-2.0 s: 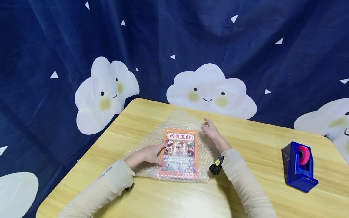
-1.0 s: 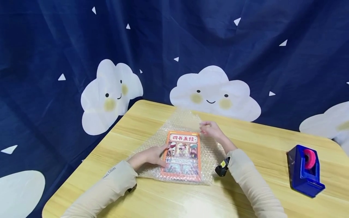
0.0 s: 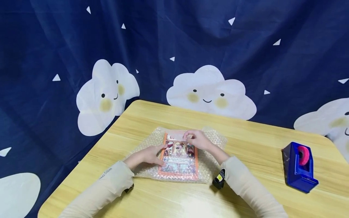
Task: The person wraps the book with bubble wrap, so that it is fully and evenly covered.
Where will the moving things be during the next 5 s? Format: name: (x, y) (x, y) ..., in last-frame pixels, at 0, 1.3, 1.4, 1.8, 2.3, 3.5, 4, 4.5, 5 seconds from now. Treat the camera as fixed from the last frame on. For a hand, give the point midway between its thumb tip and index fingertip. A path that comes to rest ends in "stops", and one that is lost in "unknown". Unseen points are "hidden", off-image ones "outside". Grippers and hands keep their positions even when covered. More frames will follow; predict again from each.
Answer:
clear bubble wrap sheet: (177, 154) (177, 155) (177, 155) (177, 155) (178, 155) (177, 155) (175, 155) (171, 155) (169, 154)
left hand: (166, 155) (164, 153) (166, 153) (171, 159) stops
right hand: (184, 141) (177, 152) (177, 151) (178, 152) (191, 146) (226, 141) (207, 145) (197, 144) (188, 148)

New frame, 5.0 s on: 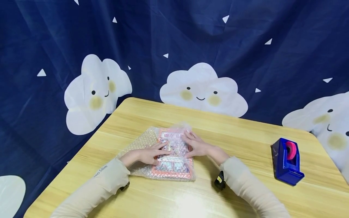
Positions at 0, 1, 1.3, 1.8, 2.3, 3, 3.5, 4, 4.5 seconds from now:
left hand: (165, 159) (165, 159) (165, 159) (165, 159) (165, 157) (143, 149) (137, 140) (131, 132) (144, 136)

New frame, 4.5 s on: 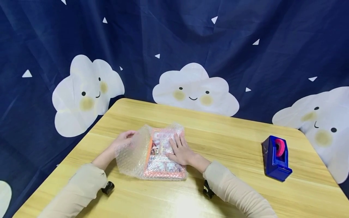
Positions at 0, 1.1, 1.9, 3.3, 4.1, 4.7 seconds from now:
clear bubble wrap sheet: (153, 152) (160, 154) (165, 153) stops
left hand: (136, 136) (153, 133) (164, 149) (167, 156) (163, 159) (165, 160)
right hand: (167, 146) (167, 146) (168, 146) (170, 149) (173, 156) (173, 156)

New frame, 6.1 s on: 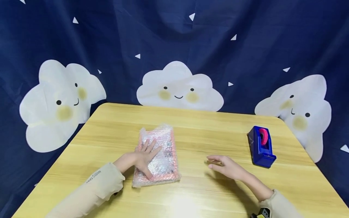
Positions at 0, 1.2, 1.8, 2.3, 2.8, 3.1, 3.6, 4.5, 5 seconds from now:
strip of clear tape: hidden hidden hidden hidden hidden (272, 150) (274, 155) (274, 157) (273, 157)

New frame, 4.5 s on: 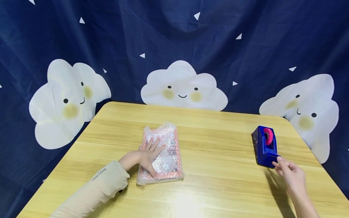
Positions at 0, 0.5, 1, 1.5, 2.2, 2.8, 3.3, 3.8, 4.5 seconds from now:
right hand: (278, 162) (277, 163) (274, 163) (273, 164) (271, 166) (278, 165) (275, 158) (276, 158) (277, 155)

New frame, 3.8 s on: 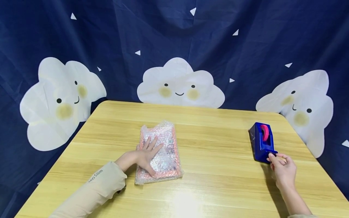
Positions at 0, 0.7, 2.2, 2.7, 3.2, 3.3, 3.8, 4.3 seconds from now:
right hand: (273, 154) (274, 151) (272, 151) (271, 151) (271, 151) (271, 152) (272, 153) (266, 150)

